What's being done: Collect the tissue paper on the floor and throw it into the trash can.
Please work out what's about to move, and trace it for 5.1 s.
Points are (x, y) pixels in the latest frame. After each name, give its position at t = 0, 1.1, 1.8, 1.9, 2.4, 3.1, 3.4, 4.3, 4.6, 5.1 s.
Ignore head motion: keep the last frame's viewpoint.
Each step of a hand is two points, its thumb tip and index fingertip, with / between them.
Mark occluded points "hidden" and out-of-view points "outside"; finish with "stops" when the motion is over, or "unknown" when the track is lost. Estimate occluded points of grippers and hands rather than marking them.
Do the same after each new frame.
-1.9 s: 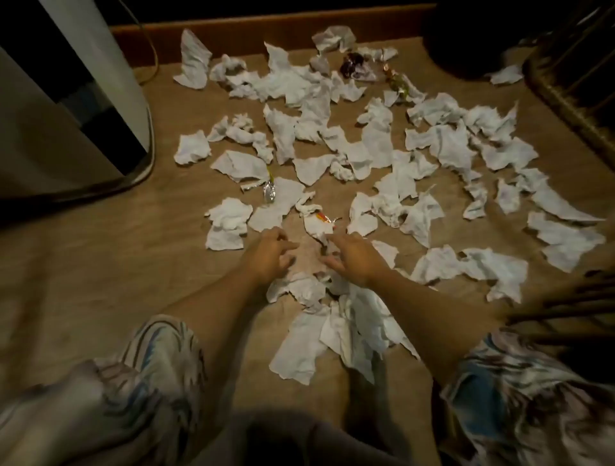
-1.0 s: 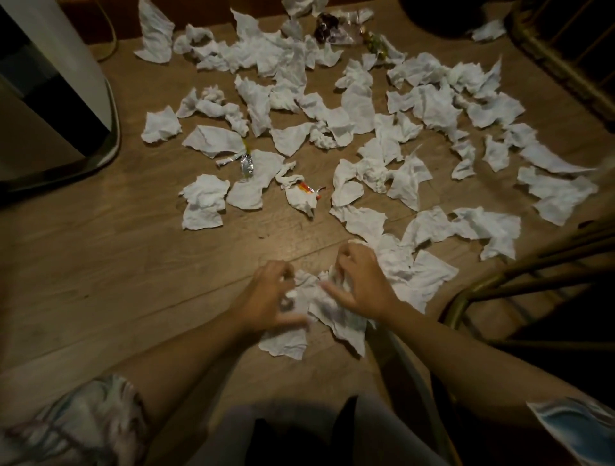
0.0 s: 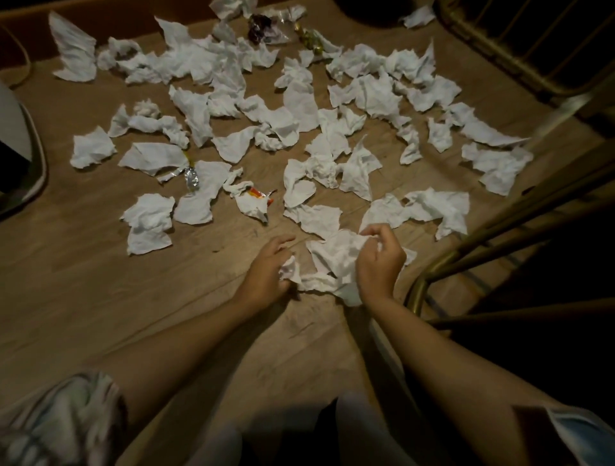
wad of white tissues: (289, 271) (231, 229) outside outside outside outside outside outside hidden hidden
wad of white tissues: (346, 261) (297, 238) outside outside outside outside outside hidden hidden hidden
left hand: (300, 277)/(299, 260) (247, 232)/(232, 234) outside outside outside outside outside outside outside (220, 76)/(226, 71)
right hand: (372, 241)/(362, 234) (312, 218)/(308, 217) outside outside outside outside outside outside outside (252, 56)/(245, 52)

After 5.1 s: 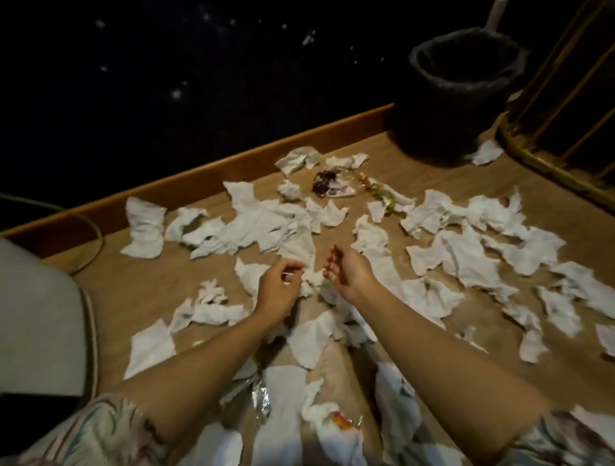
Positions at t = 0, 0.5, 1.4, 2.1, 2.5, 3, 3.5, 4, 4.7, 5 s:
bunch of crumpled white tissues: hidden (219, 363) (215, 407) (222, 400) (255, 385) (267, 387) (272, 350) (241, 370) (330, 162) (431, 99)
bunch of crumpled white tissues: (310, 339) (304, 340) (286, 344) (291, 383) (330, 357) (332, 461) (331, 352) (307, 374) (402, 153) (542, 120)
silver and yellow foil wrapper: (260, 398) (260, 398) (260, 398) (260, 398) (267, 375) hidden hidden hidden (338, 211) (430, 150)
tissue with orange wrapper: (339, 429) (339, 429) (339, 429) (339, 429) (339, 429) outside hidden hidden hidden hidden
left hand: (299, 273)/(306, 268) (250, 373)/(235, 359) (243, 417)/(227, 398) (214, 404)/(223, 371) (275, 393)/(262, 383) (271, 386)/(278, 361) (281, 349)/(276, 324) (246, 373)/(246, 355) (360, 159)/(338, 160) (466, 85)/(439, 103)
right hand: (334, 247)/(330, 251) (266, 375)/(290, 336) (265, 333)/(268, 323) (289, 391)/(282, 377) (330, 358)/(326, 359) outside/(321, 450) (329, 356)/(328, 333) (295, 378)/(299, 361) (389, 147)/(387, 155) (542, 91)/(542, 104)

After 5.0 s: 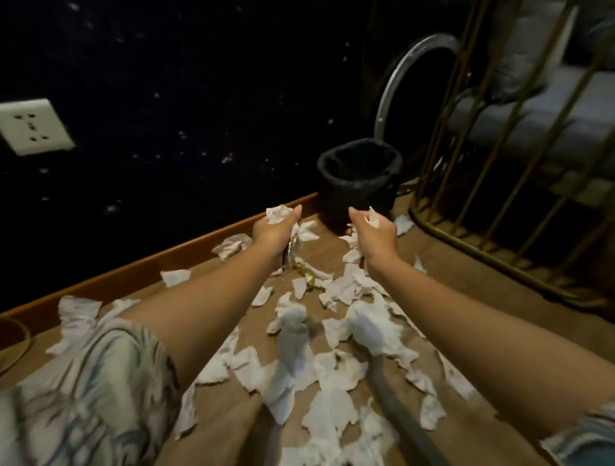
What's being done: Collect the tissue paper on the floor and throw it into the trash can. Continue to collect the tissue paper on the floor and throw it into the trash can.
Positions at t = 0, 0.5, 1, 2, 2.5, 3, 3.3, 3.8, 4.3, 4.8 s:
bunch of crumpled white tissues: (280, 215) (325, 190) (337, 166) hidden hidden hidden hidden hidden hidden hidden
bunch of crumpled white tissues: (368, 223) (367, 211) (364, 158) hidden hidden hidden hidden hidden hidden hidden
silver and yellow foil wrapper: (288, 250) (322, 201) (339, 172) hidden hidden hidden hidden hidden hidden hidden
tissue with orange wrapper: hidden (362, 226) (356, 171) hidden hidden hidden hidden hidden hidden hidden
handful of white tissues: hidden hidden hidden (341, 348) (351, 366) (348, 365) (347, 338) (313, 327) (309, 313) (296, 297)
handful of white tissues: hidden hidden hidden (360, 405) (366, 393) (384, 413) (403, 404) (335, 387) (352, 368) (418, 372)
left hand: (301, 206)/(291, 216) (324, 177)/(324, 182) (332, 138)/(337, 155) (365, 276)/(372, 276) (337, 408)/(365, 386) (354, 395)/(373, 389) (353, 331)/(363, 337) (320, 331)/(322, 331) (317, 312)/(323, 309) (306, 283)/(311, 285)
right hand: (352, 208)/(352, 217) (368, 190)/(368, 202) (372, 141)/(366, 150) (394, 270)/(387, 267) (361, 391)/(374, 401) (399, 427)/(392, 415) (422, 410)/(415, 407) (319, 381)/(328, 379) (338, 359)/(343, 377) (418, 367)/(441, 359)

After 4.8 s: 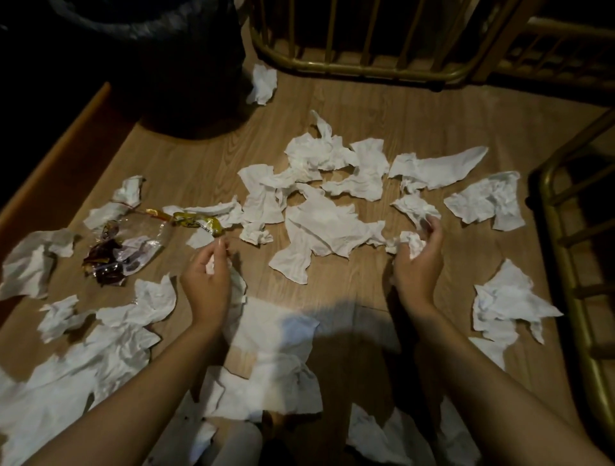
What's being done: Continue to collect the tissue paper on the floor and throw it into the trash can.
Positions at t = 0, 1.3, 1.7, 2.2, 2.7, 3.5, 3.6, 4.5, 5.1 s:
handful of white tissues: (219, 269) (168, 152) outside outside hidden hidden hidden hidden hidden
handful of white tissues: (410, 245) (254, 175) outside (160, 4) (147, 14) stops
large white tissue bunch: (325, 226) (325, 226) (325, 226) (325, 226) (325, 226) (325, 233) (327, 248) (352, 263) (371, 286)
crumpled white tissue bunch: (509, 301) (509, 301) (509, 301) (509, 301) (509, 301) (509, 301) (509, 301) (515, 302) (439, 285)
left hand: (218, 242)/(226, 238) (151, 118)/(153, 123) outside outside (259, 107)/(266, 106) (313, 256)/(309, 229) (310, 259)/(308, 237) (366, 264)/(366, 263) (406, 283)/(399, 262)
right hand: (408, 241)/(427, 216) (237, 117)/(251, 145) outside outside (302, 92)/(292, 102) (333, 253)/(338, 245) (343, 261)/(349, 268) (490, 278)/(496, 266) (443, 277)/(449, 280)

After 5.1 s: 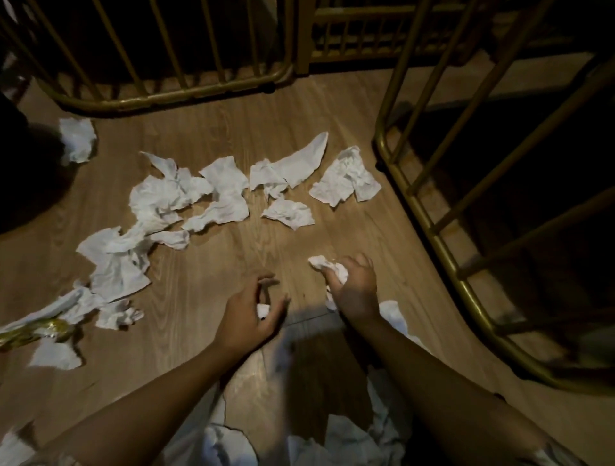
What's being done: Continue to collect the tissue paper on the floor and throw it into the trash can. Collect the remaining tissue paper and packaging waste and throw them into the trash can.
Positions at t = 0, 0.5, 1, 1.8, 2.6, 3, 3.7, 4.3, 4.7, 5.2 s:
large white tissue bunch: (263, 309) (296, 355) (329, 401) (364, 393) (79, 262) outside outside outside outside hidden
crumpled white tissue bunch: (332, 274) (442, 323) (374, 334) (387, 309) (104, 193) outside outside outside stops
bunch of white tissue scraps: (222, 194) (222, 194) (222, 194) (222, 194) (222, 194) (222, 194) (222, 194) (222, 194) (220, 190) (232, 237)
bunch of white tissue scraps: (288, 212) (288, 212) (288, 212) (288, 212) (288, 212) hidden hidden hidden (275, 205) (277, 243)
right hand: (327, 268)/(333, 268) (427, 310)/(428, 299) (377, 339)/(379, 316) (395, 277)/(405, 278) (7, 151)/(72, 158) outside outside (101, 112)/(92, 105) (264, 187)/(263, 178) (279, 240)/(272, 234)

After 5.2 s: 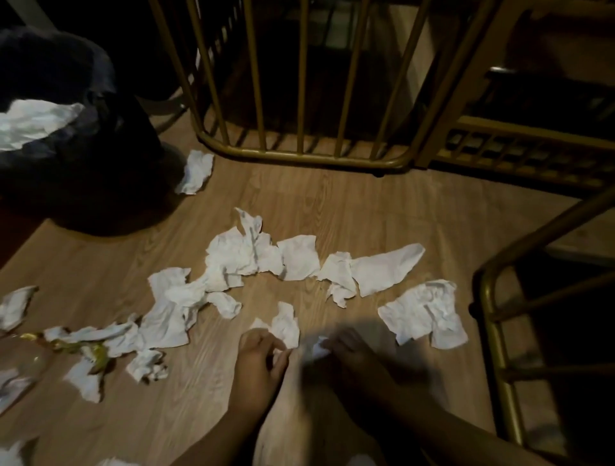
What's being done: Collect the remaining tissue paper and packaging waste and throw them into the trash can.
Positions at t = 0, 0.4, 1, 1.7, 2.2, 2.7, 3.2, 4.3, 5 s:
bunch of white tissue scraps: (279, 327) (277, 277) (301, 306) (253, 257) (306, 289) (244, 292) (221, 338) outside outside
bunch of white tissue scraps: (321, 348) (344, 274) (364, 280) (336, 268) (413, 308) (371, 306) (266, 296) (78, 209) outside
left hand: (287, 351)/(286, 350) (298, 280)/(289, 294) (311, 305)/(306, 301) (263, 273)/(260, 280) (311, 294)/(311, 295) (251, 298)/(248, 297) (216, 334)/(219, 328) outside outside
right hand: (323, 360)/(320, 343) (338, 268)/(339, 266) (359, 265)/(356, 266) (328, 277)/(328, 270) (406, 296)/(396, 285) (358, 304)/(355, 310) (255, 333)/(225, 305) (38, 194)/(77, 191) outside

